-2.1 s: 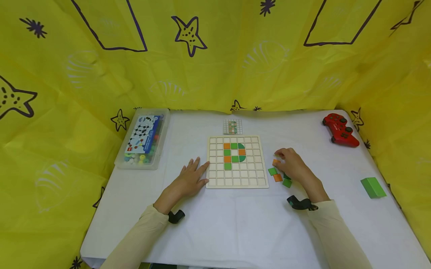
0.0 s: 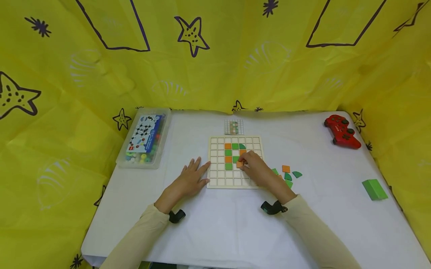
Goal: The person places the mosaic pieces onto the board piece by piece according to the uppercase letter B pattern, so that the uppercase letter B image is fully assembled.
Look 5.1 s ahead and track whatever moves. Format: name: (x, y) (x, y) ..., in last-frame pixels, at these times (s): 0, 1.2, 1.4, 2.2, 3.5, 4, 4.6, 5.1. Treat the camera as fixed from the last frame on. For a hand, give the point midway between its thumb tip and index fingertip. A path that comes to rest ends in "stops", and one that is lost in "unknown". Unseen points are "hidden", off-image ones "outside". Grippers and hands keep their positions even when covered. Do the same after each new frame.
dark green quarter-circle tile: (297, 174) (297, 174) (297, 172) (288, 157) (244, 165) stops
orange square tile: (286, 169) (286, 169) (286, 169) (286, 169) (286, 169) (281, 165) (275, 160) (266, 157)
right hand: (243, 165) (299, 173) (299, 174) (290, 158) (248, 169) (286, 167) (279, 160) (269, 157)

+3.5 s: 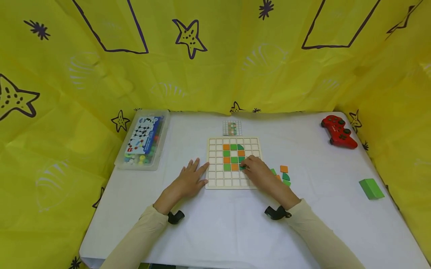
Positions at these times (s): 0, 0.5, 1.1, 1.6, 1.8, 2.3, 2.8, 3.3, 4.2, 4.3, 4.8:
orange square tile: (284, 169) (279, 165) (273, 160) (264, 157) (249, 163) (227, 175) stops
light green square tile: (273, 171) (273, 171) (273, 171) (273, 171) (273, 171) (273, 171) (273, 171) (273, 171) (270, 165) (270, 164) (251, 170)
right hand: (246, 169) (284, 168) (277, 161) (266, 158) (252, 163) (230, 177) (231, 178) (270, 168) (275, 167) (274, 166) (256, 171)

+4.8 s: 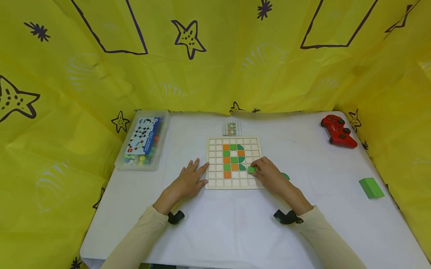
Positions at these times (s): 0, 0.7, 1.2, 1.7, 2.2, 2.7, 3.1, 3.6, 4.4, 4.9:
light green square tile: (251, 170) (243, 175) stops
light green square tile: (286, 184) (286, 184) (286, 183) (286, 182) (283, 185) (271, 179) (247, 178) (228, 183) stops
orange square tile: (276, 178) (276, 178) (276, 178) (276, 178) (276, 178) (276, 178) (276, 178) (276, 178) (273, 172) (272, 169)
right hand: (255, 170) (247, 177) (265, 177) (290, 184) (286, 187) (275, 180) (249, 180) (231, 185) (263, 173) (275, 170)

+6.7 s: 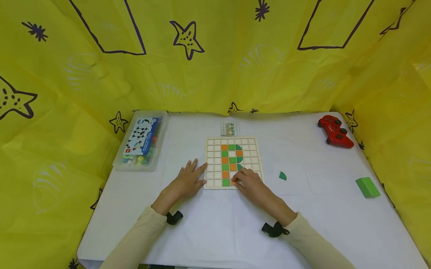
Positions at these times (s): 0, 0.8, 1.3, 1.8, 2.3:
dark green quarter-circle tile: (283, 176) (280, 176) (278, 176) (276, 178) (274, 178)
right hand: (237, 184) (263, 174) (279, 178) (277, 181) (276, 180)

